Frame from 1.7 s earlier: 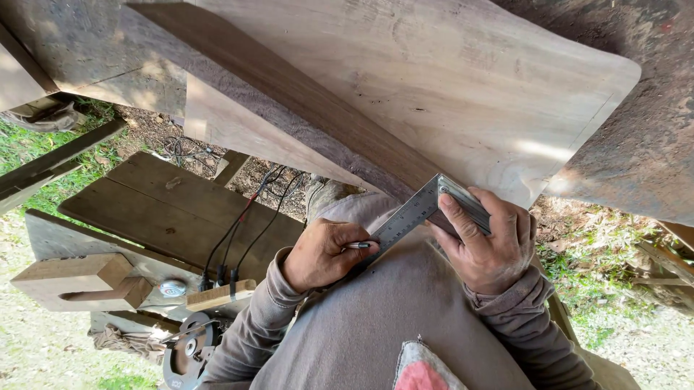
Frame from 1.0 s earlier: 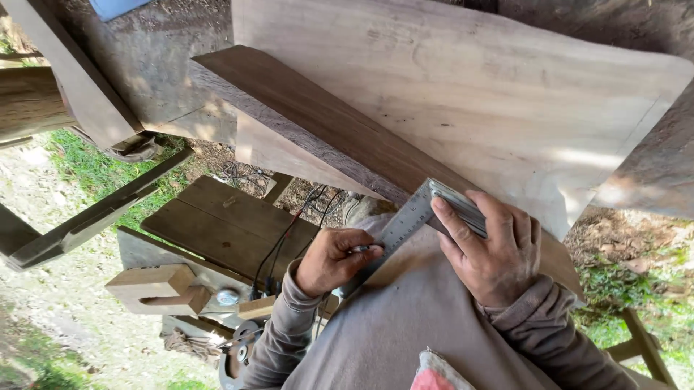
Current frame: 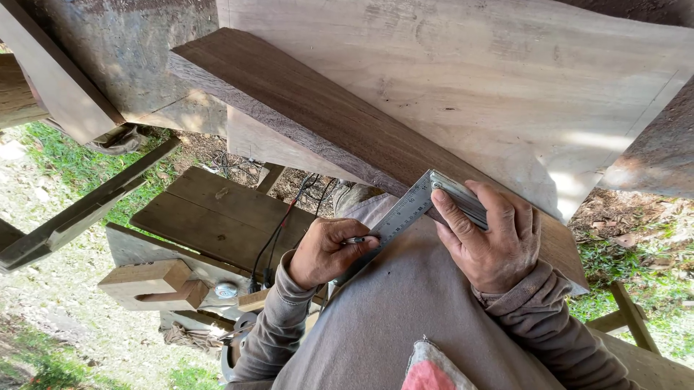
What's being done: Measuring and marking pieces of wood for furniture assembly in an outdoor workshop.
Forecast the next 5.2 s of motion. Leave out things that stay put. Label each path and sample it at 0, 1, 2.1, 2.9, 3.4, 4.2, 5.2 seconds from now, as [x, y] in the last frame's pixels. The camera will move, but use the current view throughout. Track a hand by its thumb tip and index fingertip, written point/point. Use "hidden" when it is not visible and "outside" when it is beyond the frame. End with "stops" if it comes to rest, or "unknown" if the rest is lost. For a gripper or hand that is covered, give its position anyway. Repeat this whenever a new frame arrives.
long dark wooden plank: [369, 146] [363, 144] [365, 143] [390, 109] stops
small steel try square: [421, 191] [394, 198] [370, 210] [313, 174] [461, 109] [490, 69] [476, 83]
white pen with black tip: [356, 239] [347, 240] [331, 276] [291, 208] [374, 159] [425, 137] [430, 125]
left hand: [374, 245]/[369, 244] [373, 224]/[370, 211] [360, 246]/[353, 227] [334, 219]/[306, 198] [408, 191]/[397, 164] [430, 143]/[435, 123] [429, 136]/[434, 118]
right hand: [441, 218]/[433, 191] [431, 216]/[428, 182] [432, 213]/[426, 180] [453, 178]/[504, 137] [497, 129]/[524, 105] stops

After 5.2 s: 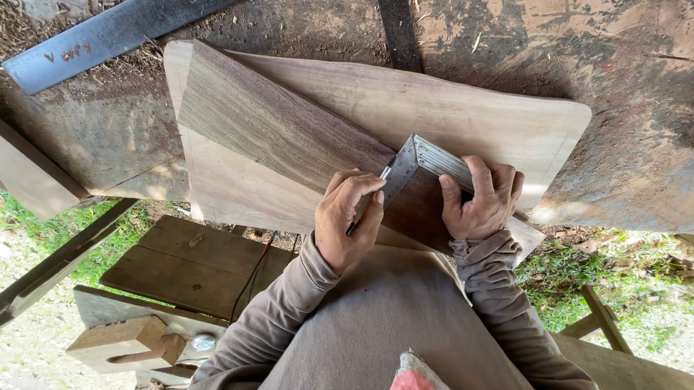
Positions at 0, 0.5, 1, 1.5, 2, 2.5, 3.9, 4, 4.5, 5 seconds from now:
long dark wooden plank: [347, 160] [347, 160] [347, 160] [337, 165] [377, 167] [385, 201] [376, 218] [375, 212] [393, 194] [365, 210]
small steel try square: [410, 154] [405, 155] [400, 174] [373, 211] [104, 200] [54, 164] [21, 163] stops
white pen with black tip: [376, 186] [365, 194] [348, 213] [307, 247] [167, 265] [124, 220] [336, 244] [349, 245] [135, 226] [118, 244]
left hand: [377, 195]/[379, 181] [371, 198]/[372, 187] [365, 203]/[367, 196] [349, 265]/[328, 255] [194, 250]/[172, 252] [151, 204]/[130, 209] [343, 273]/[340, 272] [353, 277]/[348, 275] [215, 267]/[196, 223] [185, 256]/[171, 249]
right hand: [439, 176]/[465, 156] [437, 174]/[464, 156] [434, 176]/[460, 159] [417, 200]/[451, 176] [381, 233]/[423, 177] [380, 232]/[397, 219] [504, 276]/[535, 267] [505, 264]/[521, 255] [513, 259]/[525, 257] [510, 250]/[518, 249]

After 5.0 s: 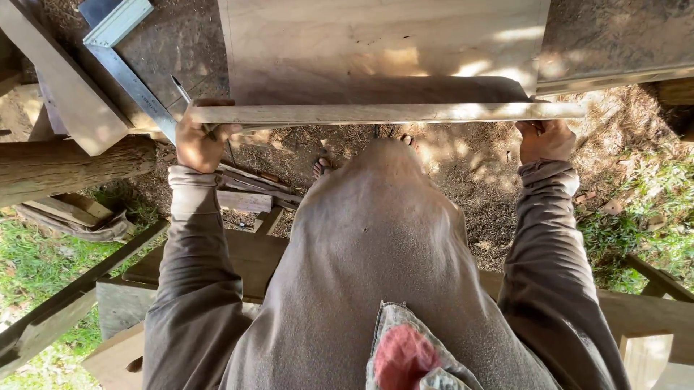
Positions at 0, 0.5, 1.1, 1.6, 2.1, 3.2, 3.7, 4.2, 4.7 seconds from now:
long dark wooden plank: [385, 113] [386, 112] [392, 106] [393, 107] [390, 106] [375, 104] [375, 105] [368, 100] [368, 100]
small steel try square: [106, 52] [106, 52] [106, 52] [106, 52] [106, 52] [106, 52] [106, 52] [118, 116] [84, 185]
white pen with black tip: [186, 97] [196, 111] [206, 115] [205, 120] [201, 125] [194, 138] [201, 136] [192, 164] [112, 354]
left hand: [237, 126]/[227, 111] [239, 120]/[231, 114] [246, 122]/[245, 128] [244, 127]/[244, 134] [243, 129]/[239, 131] [220, 146]/[219, 129] [229, 145]/[220, 136] [173, 152]/[177, 152] [152, 290]/[154, 277]
right hand: [523, 122]/[530, 118] [525, 119]/[530, 113] [540, 97]/[548, 87] [532, 102]/[537, 93] [531, 106]/[537, 94] [534, 94]/[535, 87] [532, 101]/[540, 86] [441, 163]/[448, 155] [334, 177]/[324, 170]

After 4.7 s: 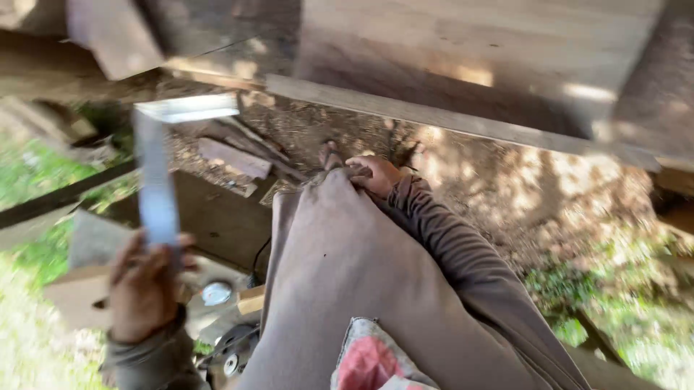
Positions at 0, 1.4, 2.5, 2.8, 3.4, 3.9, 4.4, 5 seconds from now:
small steel try square: [154, 125] [355, 118] [352, 115] [357, 112] stops
white pen with black tip: [103, 303] [270, 194] [284, 204] [303, 194] [309, 180] [319, 143] [325, 136] [321, 137]
left hand: [161, 244]/[167, 231] [272, 178]/[297, 183] [296, 196]/[297, 189] [304, 196]/[315, 190] [306, 192]/[304, 184] [317, 154]/[313, 151] [323, 146]/[318, 144] [320, 147]/[316, 147]
right hand: [358, 177]/[350, 166] [389, 129]/[383, 131] [394, 128]/[387, 126] [398, 126]/[388, 120] [400, 128]/[391, 123] [398, 127]/[387, 122] stops

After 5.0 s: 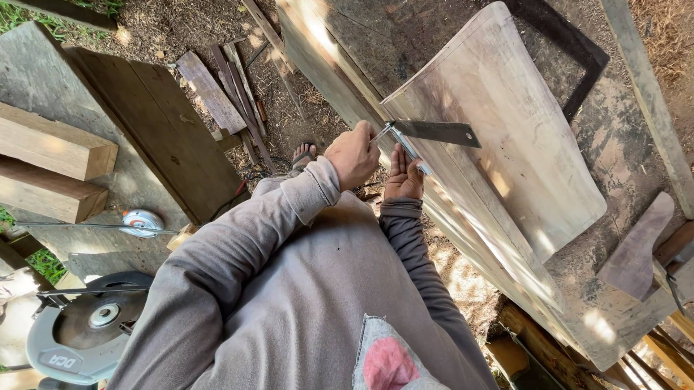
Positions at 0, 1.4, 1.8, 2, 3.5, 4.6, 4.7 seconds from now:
left hand: [375, 142]/[368, 137] [370, 145]/[366, 141] [370, 144]/[364, 142] [369, 143]/[363, 142] [381, 149]/[383, 143] [372, 137]/[370, 136] [376, 140]/[373, 136]

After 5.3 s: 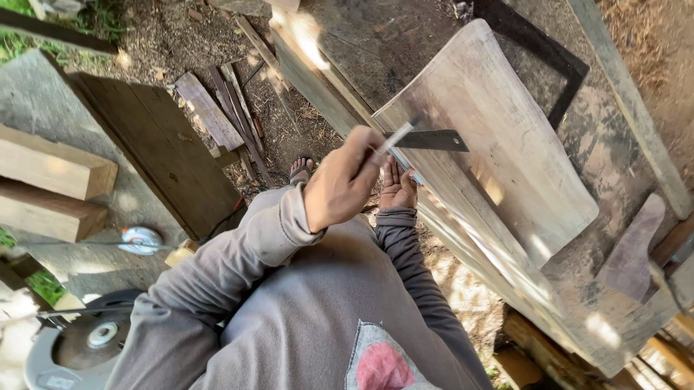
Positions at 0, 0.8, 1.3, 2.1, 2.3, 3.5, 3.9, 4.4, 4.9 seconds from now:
small steel try square: [412, 142] [423, 251] [483, 240] [541, 265] [540, 267] [541, 267] [503, 221] [543, 262] [520, 244]
white pen with black tip: [395, 139] [515, 327] [581, 338] [615, 321] [616, 322] [617, 321] [649, 329] [542, 293] [522, 274]
left hand: [378, 156]/[379, 147] [518, 331]/[543, 320] [587, 332]/[591, 329] [616, 319]/[618, 313] [617, 320]/[620, 314] [619, 320]/[619, 314] [631, 341]/[636, 325] [531, 304]/[524, 308] [513, 284]/[506, 287]
right hand: [414, 170]/[403, 160] [425, 260]/[424, 247] [474, 242]/[473, 233] [489, 228]/[488, 220] [489, 229]/[486, 221] [488, 228]/[488, 220] [486, 228]/[488, 219] [522, 286]/[524, 266] [507, 269]/[489, 253]

